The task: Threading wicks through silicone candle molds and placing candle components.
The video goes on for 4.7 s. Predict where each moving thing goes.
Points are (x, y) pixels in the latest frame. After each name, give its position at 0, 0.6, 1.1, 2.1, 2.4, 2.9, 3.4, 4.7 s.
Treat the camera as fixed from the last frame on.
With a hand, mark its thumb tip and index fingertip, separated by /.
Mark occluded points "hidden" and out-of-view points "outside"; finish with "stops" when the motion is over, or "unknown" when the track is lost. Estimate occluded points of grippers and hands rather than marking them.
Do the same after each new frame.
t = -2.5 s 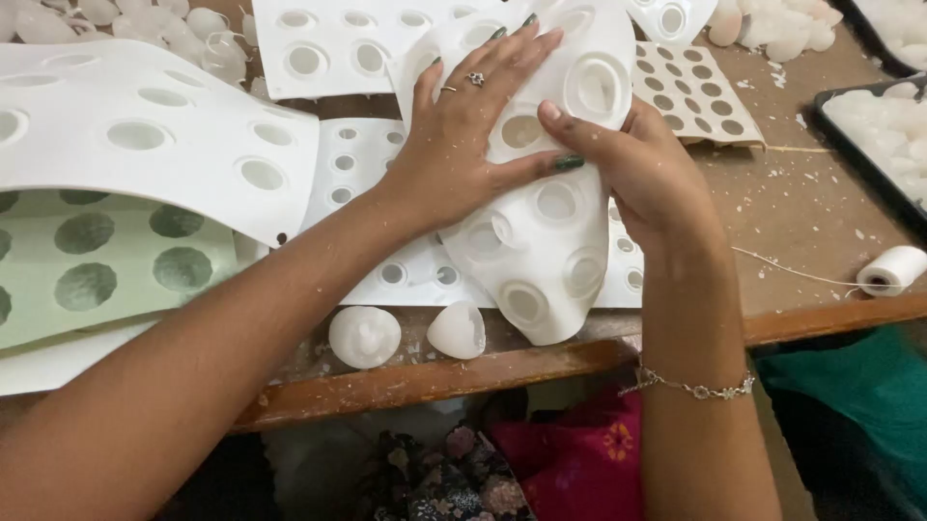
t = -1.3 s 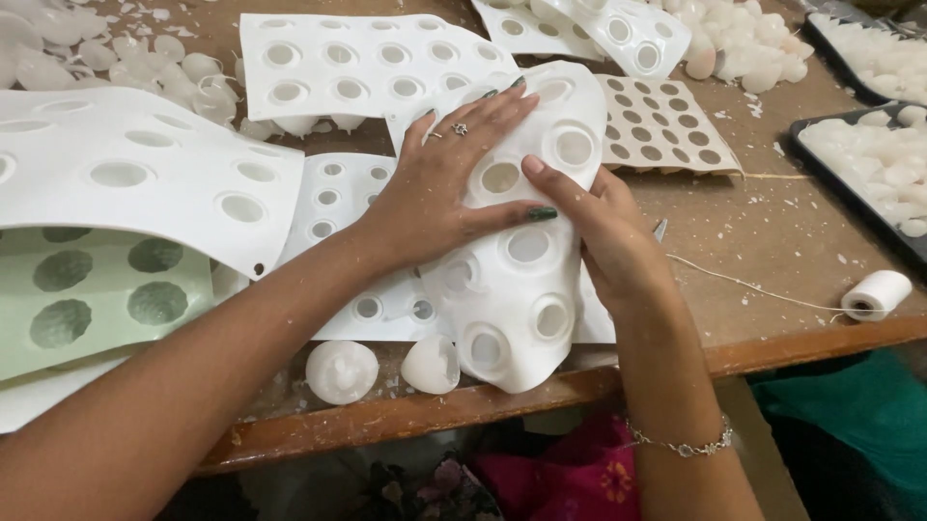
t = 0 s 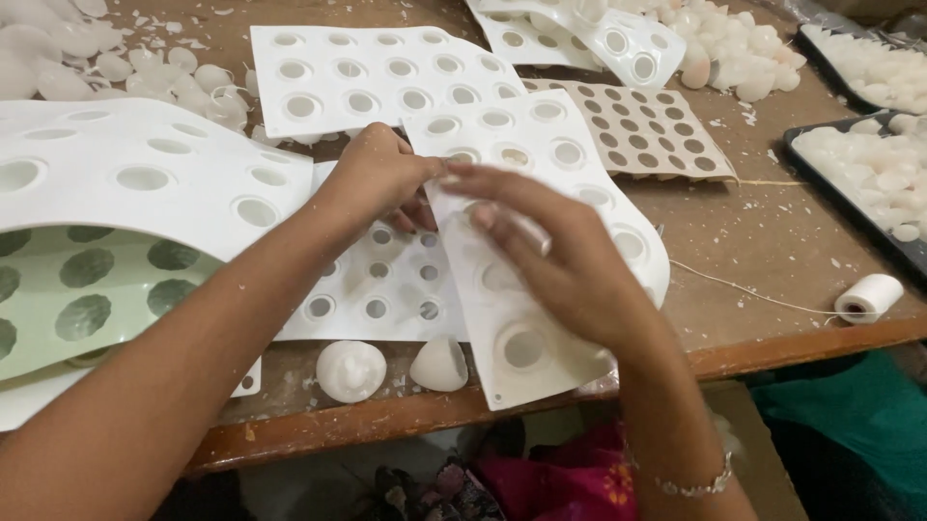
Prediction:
white silicone mold with large round cavities: (543, 239) (538, 232) (535, 245) (525, 261) (532, 263) (526, 267) (522, 221) (506, 222)
thin translucent wax ring: hidden hidden (503, 169) (442, 207) hidden hidden hidden hidden
left hand: (446, 167)/(427, 191) (483, 200)/(465, 152) (481, 202)/(465, 155) (408, 133)/(377, 145) (442, 166)/(431, 193) (436, 133)/(427, 131) (429, 126)/(408, 110) (485, 130)/(435, 84)
right hand: (474, 224)/(444, 194) (496, 186)/(506, 154) (490, 174)/(506, 150) (466, 181)/(451, 186) (481, 168)/(478, 143) (454, 206)/(483, 127) (602, 127)/(599, 128) (521, 173)/(538, 132)

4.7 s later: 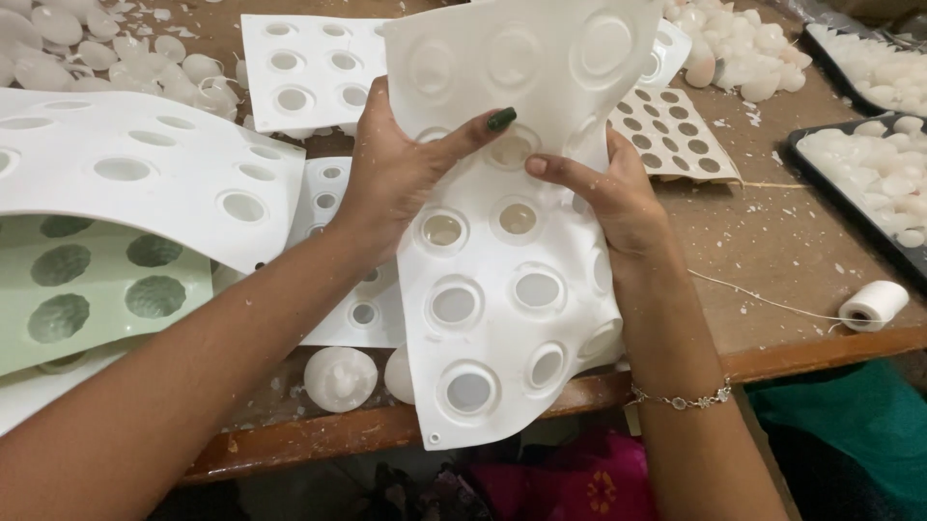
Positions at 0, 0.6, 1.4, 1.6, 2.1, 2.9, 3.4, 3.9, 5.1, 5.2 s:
white silicone mold with large round cavities: (517, 220) (551, 182) (501, 228) (503, 226) (505, 235) (495, 241) (494, 240) (500, 230) (510, 216) (508, 217)
white egg-shaped wax candle: (511, 148) (522, 119) (478, 147) (467, 155) (461, 167) (454, 155) (453, 151) (457, 157) (480, 158) (477, 156)
left hand: (499, 123)/(446, 75) (497, 112)/(426, 48) (498, 81)/(440, 44) (484, 65)/(446, 30) (468, 87)/(438, 96) (449, 95)/(413, 109) (449, 86)/(432, 111) (445, 35)/(408, 39) (522, 114)/(452, 130) (512, 109)/(451, 129)
right hand: (534, 169)/(550, 127) (556, 143)/(561, 71) (490, 171)/(493, 110) (481, 171)/(487, 110) (482, 183)/(496, 141) (484, 183)/(490, 149) (484, 183)/(479, 155) (485, 171)/(517, 161) (508, 143)/(510, 123) (506, 141)/(515, 120)

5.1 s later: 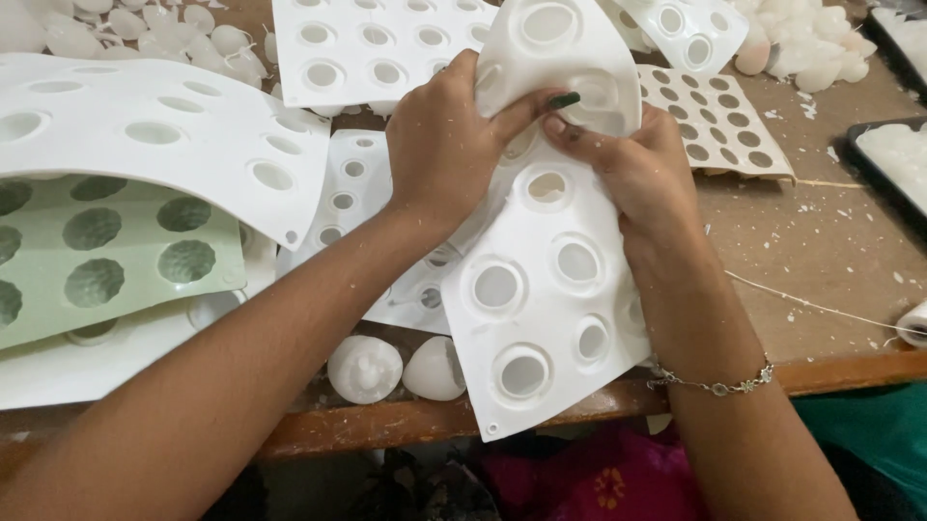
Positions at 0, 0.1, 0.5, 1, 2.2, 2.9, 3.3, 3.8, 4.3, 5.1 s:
white silicone mold with large round cavities: (545, 207) (543, 208) (534, 217) (543, 229) (538, 234) (532, 240) (519, 248) stops
white egg-shaped wax candle: (517, 145) (514, 142) (501, 139) (506, 131) (502, 137) (507, 147) (484, 150) (488, 161) (494, 152) (492, 145)
left hand: (565, 99)/(489, 114) (555, 93)/(488, 113) (536, 57)/(519, 96) (518, 30)/(498, 95) (535, 27)/(492, 90) (547, 52)/(481, 87) (514, 71)/(482, 105) (520, 64)/(461, 105) (512, 67)/(476, 98) (496, 96)/(479, 113)
right hand: (548, 130)/(551, 109) (546, 127)/(556, 106) (536, 144)/(540, 112) (544, 149)/(528, 122) (566, 128)/(522, 129) (514, 192)/(522, 136) (497, 204)/(494, 150) (499, 198)/(496, 150) (501, 201)/(492, 155) (513, 199)/(506, 135)

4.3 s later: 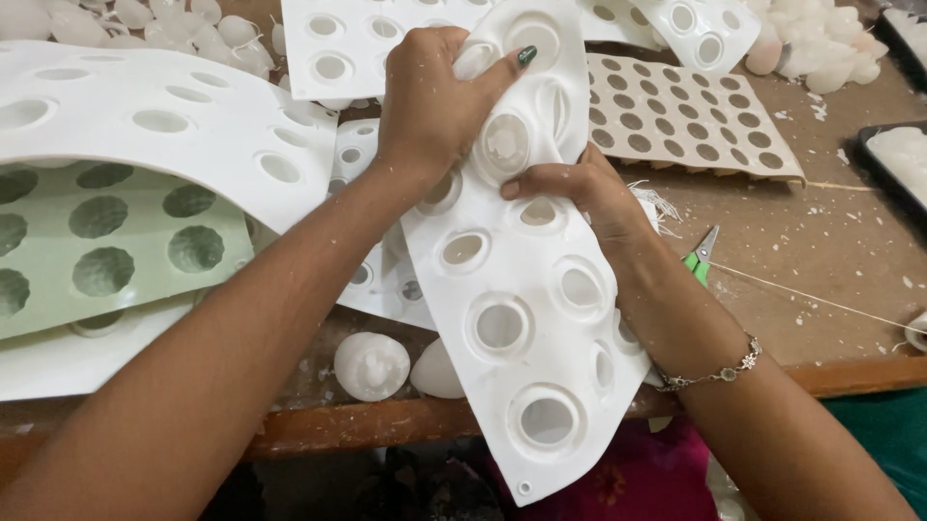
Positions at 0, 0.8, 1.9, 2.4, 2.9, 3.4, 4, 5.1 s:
white egg-shaped wax candle: (505, 145) (504, 138) (495, 162) (515, 168) (516, 161) (511, 147) stops
left hand: (524, 59)/(487, 91) (507, 89)/(491, 106) (534, 53)/(477, 85) (556, 52)/(495, 78) (546, 65)/(491, 86) (544, 64)/(487, 120) (554, 123)/(522, 114) (536, 118)/(534, 120)
right hand: (512, 194)/(503, 148) (525, 192)/(517, 129) (524, 146)/(524, 157) (533, 150)/(525, 143) (544, 144)/(535, 147) (544, 134)/(545, 130) (555, 130)/(553, 122) (556, 126)/(556, 127)

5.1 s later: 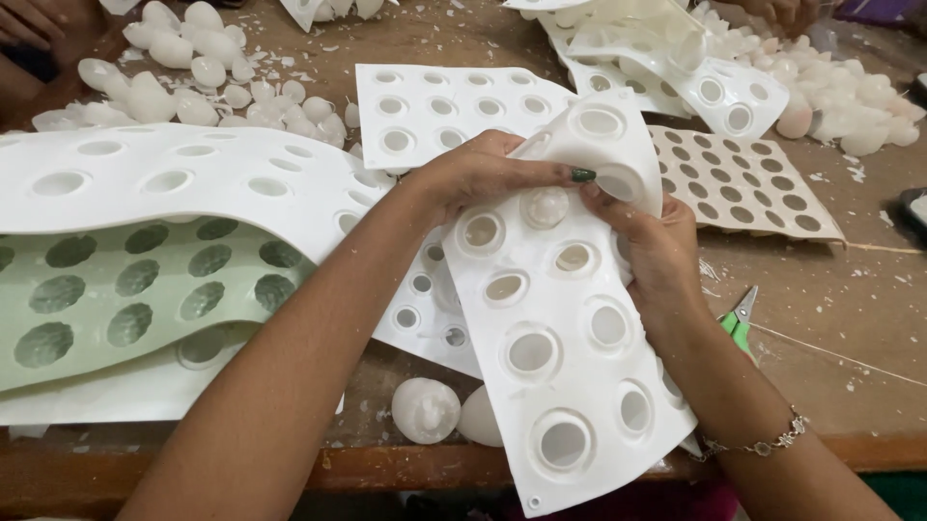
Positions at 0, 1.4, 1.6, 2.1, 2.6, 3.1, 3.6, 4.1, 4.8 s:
left hand: (570, 181)/(566, 180) (574, 182)/(565, 181) (570, 187)/(562, 178) (567, 189)/(521, 199) (557, 191)/(529, 197) (582, 185)/(526, 155) unknown
right hand: (588, 189)/(588, 188) (590, 193)/(589, 187) (591, 194)/(589, 188) (596, 193)/(590, 191) (600, 189)/(594, 188) (614, 184)/(606, 183) (616, 195)/(605, 189) (618, 194)/(606, 180) (568, 217)/(563, 183)

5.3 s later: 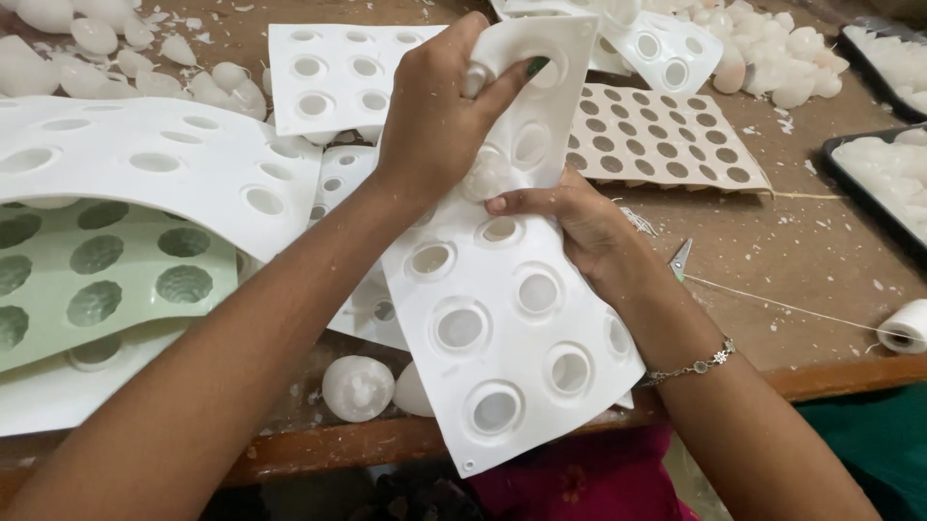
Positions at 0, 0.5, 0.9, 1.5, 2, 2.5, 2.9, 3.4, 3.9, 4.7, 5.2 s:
white silicone mold with large round cavities: (500, 240) (497, 238) (499, 239) (499, 241) (499, 231) (506, 230) (530, 232) (539, 221) (538, 217) (535, 228) (556, 232)
white egg-shaped wax candle: (484, 175) (486, 173) (489, 168) (476, 167) (484, 170) (478, 133) (475, 179) (406, 295) (394, 331) stops
left hand: (537, 63)/(512, 52) (522, 66)/(481, 64) (525, 78)/(480, 88) (520, 87)/(474, 105) (513, 170)/(472, 119) (475, 173)/(489, 122) (455, 203)/(484, 177) (376, 268)/(444, 263) (448, 110)/(377, 88) (499, 156)/(501, 116) (511, 154)/(482, 95)
right hand: (495, 209)/(486, 170) (501, 203)/(496, 167) (514, 203)/(497, 188) (493, 200)/(486, 178) (502, 193)/(499, 164) (506, 175)/(513, 163) (529, 178)/(554, 169) (534, 171)/(577, 177) (548, 156)/(562, 142) (521, 135)/(513, 31) (550, 160)/(549, 104)

